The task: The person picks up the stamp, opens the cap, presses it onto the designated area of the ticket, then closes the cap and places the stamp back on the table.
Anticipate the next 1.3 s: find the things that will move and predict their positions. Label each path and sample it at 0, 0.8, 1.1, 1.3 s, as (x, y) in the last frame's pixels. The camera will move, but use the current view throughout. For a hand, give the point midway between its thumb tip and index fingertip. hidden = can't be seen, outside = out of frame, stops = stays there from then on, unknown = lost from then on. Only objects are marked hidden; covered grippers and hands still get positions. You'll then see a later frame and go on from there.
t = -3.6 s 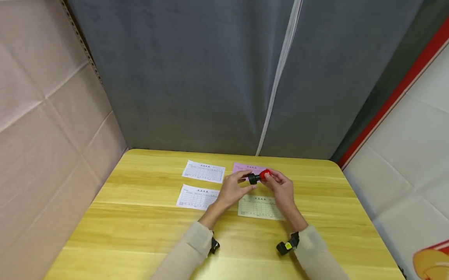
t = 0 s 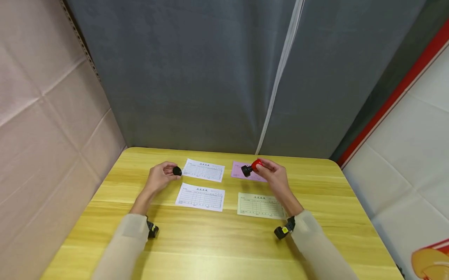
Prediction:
red and black stamp: (253, 167) (247, 165) (245, 163) (244, 163)
left hand: (177, 173) (170, 179) (173, 177) (180, 172)
right hand: (257, 163) (252, 160) (249, 158) (247, 157)

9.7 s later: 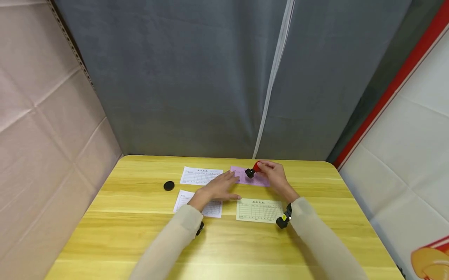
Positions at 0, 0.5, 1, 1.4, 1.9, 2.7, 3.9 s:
red and black stamp: (254, 170) (261, 170) (266, 170) (267, 172) (265, 175) stops
left hand: (240, 188) (248, 191) (248, 194) stops
right hand: (258, 164) (267, 164) (271, 164) (270, 166) (266, 171) (263, 174) (262, 175)

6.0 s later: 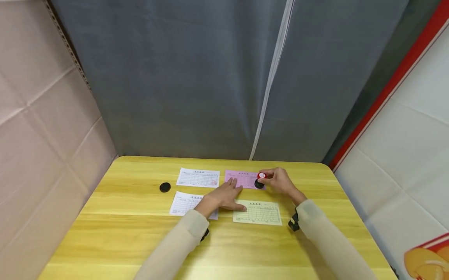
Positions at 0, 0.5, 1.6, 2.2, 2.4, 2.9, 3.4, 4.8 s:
red and black stamp: (261, 179) (261, 178) (268, 178) (272, 184) (274, 185) (276, 188) (277, 193) (273, 206)
left hand: (245, 199) (244, 199) (246, 206) (249, 217) (250, 218) (249, 217) (248, 216) (247, 213)
right hand: (259, 178) (259, 177) (273, 173) (278, 178) (279, 179) (282, 181) (283, 186) (272, 206)

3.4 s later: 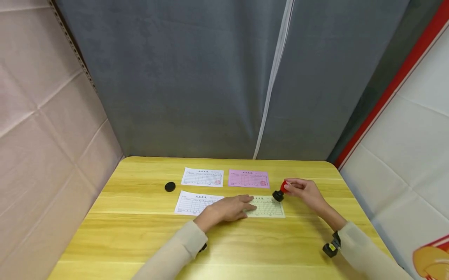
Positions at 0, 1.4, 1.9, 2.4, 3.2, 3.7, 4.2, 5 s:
red and black stamp: (281, 191) (277, 205) stops
right hand: (287, 185) (276, 204) stops

